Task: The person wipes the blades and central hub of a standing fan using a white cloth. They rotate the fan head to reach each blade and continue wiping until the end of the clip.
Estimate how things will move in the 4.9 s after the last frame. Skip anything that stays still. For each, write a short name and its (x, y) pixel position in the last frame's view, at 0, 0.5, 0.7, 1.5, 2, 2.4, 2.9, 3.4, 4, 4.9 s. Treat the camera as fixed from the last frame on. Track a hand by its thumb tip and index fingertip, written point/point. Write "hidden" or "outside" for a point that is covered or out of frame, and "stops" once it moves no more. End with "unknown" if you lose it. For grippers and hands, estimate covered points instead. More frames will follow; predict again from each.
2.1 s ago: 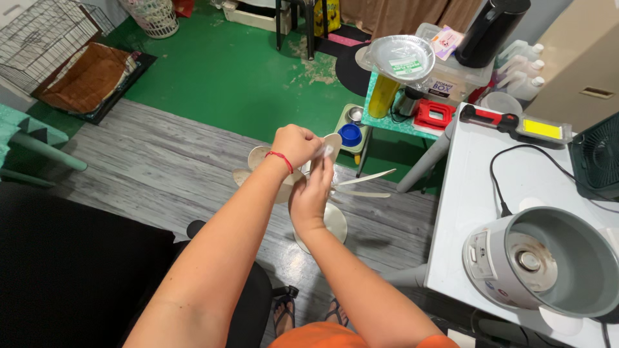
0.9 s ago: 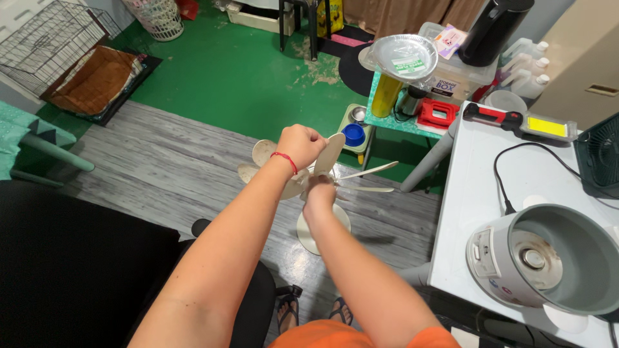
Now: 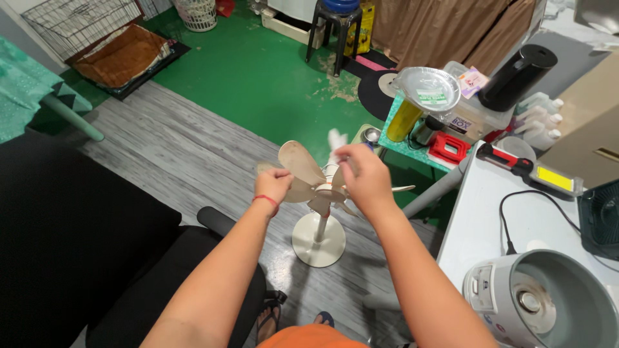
small white cloth: (338, 143) (370, 166) (378, 177) (357, 178) (363, 159) (352, 152) (345, 139) (355, 156) (342, 157) (348, 144)
left hand: (291, 177)/(288, 173) (325, 178)/(319, 172) (331, 177)/(330, 171) (332, 178)/(333, 173) (331, 177)/(331, 173) (330, 178)/(331, 173) (328, 175)/(328, 171) (329, 178)/(336, 166) (324, 176)/(334, 165) (331, 166)/(332, 164)
right hand: (343, 165)/(342, 156) (372, 177)/(373, 170) (385, 182)/(382, 182) (354, 179)/(359, 174) (359, 157)/(360, 149) (356, 156)/(350, 145) (356, 143)/(356, 133) (355, 163)/(359, 153) (342, 163)/(346, 160) (351, 147)/(353, 145)

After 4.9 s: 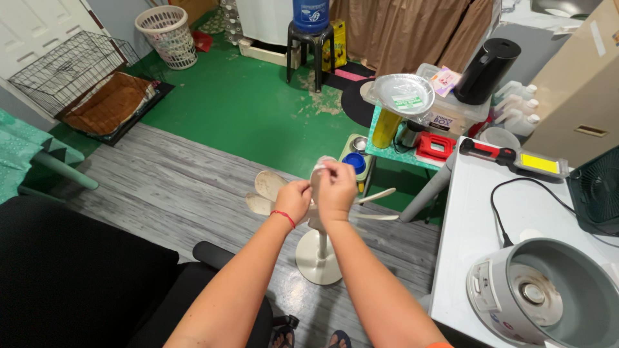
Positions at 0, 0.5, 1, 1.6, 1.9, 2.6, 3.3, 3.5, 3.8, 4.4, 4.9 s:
small white cloth: (321, 166) (312, 188) (330, 193) (340, 155) (326, 173) (352, 198) (337, 196) (342, 182) (335, 173) (314, 168) (336, 176)
left hand: (310, 188)/(312, 186) (306, 191)/(311, 185) (306, 197)/(313, 189) (306, 199)/(309, 184) (295, 209)/(293, 200) (315, 199)/(313, 197) (314, 200)/(312, 197) (313, 200)/(313, 197) stops
right hand: (324, 169)/(326, 166) (315, 189)/(318, 186) (323, 187)/(328, 187) (346, 157)/(346, 152) (334, 176)/(331, 171) (360, 191)/(358, 188) (339, 194)/(339, 190) (342, 181)/(343, 176) (338, 176)/(336, 168) (323, 170)/(321, 166) (343, 180)/(343, 173)

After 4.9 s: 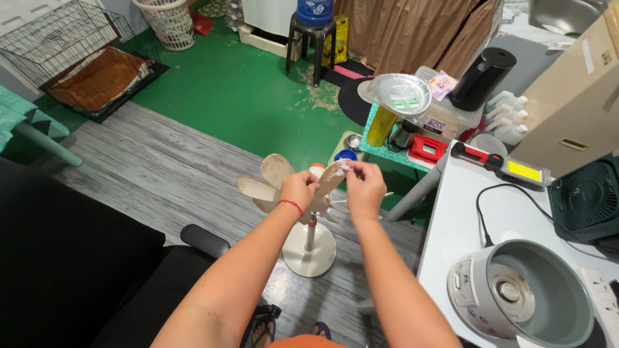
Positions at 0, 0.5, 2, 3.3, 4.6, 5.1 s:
small white cloth: (343, 167) (334, 180) (339, 163) (351, 180) (353, 179) (346, 166)
right hand: (350, 171)/(351, 165) (336, 183)/(337, 180) (342, 166)/(343, 161) (354, 179)/(356, 176) (355, 176)/(354, 170) (352, 164)/(353, 161)

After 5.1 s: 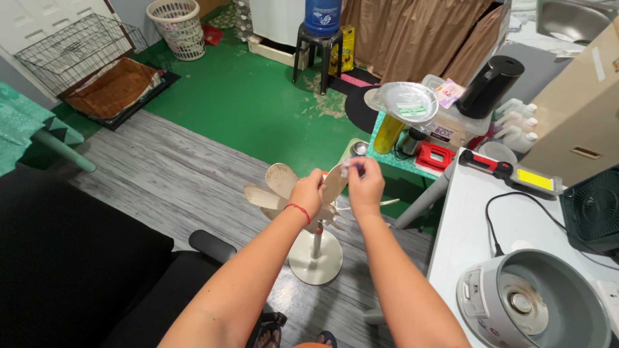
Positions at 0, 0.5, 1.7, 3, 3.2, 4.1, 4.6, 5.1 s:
cream standing fan with exposed blades: (325, 212) (325, 211) (320, 207) (320, 207) (321, 207) (319, 207) (317, 207) (313, 207)
small white cloth: (345, 168) hidden (354, 186) (338, 163) (332, 163) (333, 170) (334, 174) (316, 186)
left hand: (325, 185)/(319, 182) (328, 189)/(323, 186) (312, 191)/(310, 189) stops
right hand: (352, 166)/(352, 163) (348, 179)/(340, 184) (352, 185)/(348, 184) (340, 163)/(337, 155) (334, 166)/(329, 158) (315, 179)/(308, 174) (334, 172)/(340, 163) (321, 187)/(321, 185)

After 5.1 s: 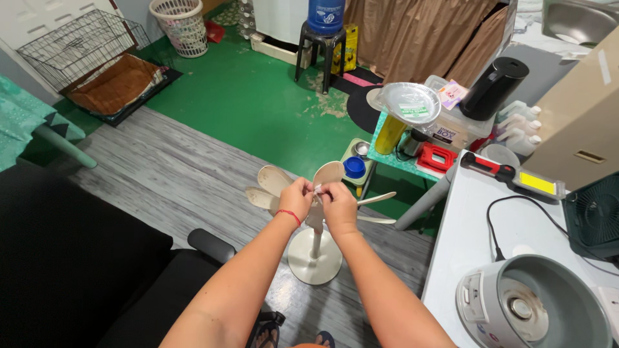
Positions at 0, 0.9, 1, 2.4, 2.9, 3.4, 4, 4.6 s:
small white cloth: (318, 189) (310, 164) (311, 158) (334, 162) (329, 196) (355, 178) (354, 172) (352, 166)
right hand: (323, 191)/(323, 188) (315, 170)/(317, 168) (315, 166)/(316, 165) (335, 164)/(339, 165) (329, 198)/(333, 198) (357, 170)/(359, 168) (334, 165)/(332, 176) (360, 173)/(355, 167)

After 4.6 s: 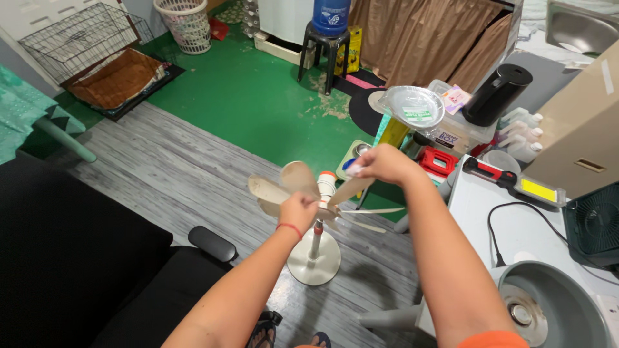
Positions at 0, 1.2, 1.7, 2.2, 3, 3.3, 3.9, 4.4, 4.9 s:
small white cloth: (353, 169) (333, 210) (341, 205) (350, 168) (329, 169) (363, 167) (340, 174) (329, 163) (317, 183)
left hand: (316, 202)/(309, 200) (312, 192)/(311, 188) (318, 194)/(317, 190) (316, 193)/(315, 191) (324, 195)/(324, 192) (319, 193)/(318, 189) (322, 193)/(319, 190) (318, 191)/(316, 189) (312, 190)/(311, 188)
right hand: (360, 176)/(356, 170) (336, 201)/(338, 198) (338, 197)/(341, 189) (346, 172)/(345, 165) (335, 168)/(327, 161) (364, 170)/(365, 156) (343, 179)/(346, 175) (333, 174)/(335, 172) (321, 185)/(322, 181)

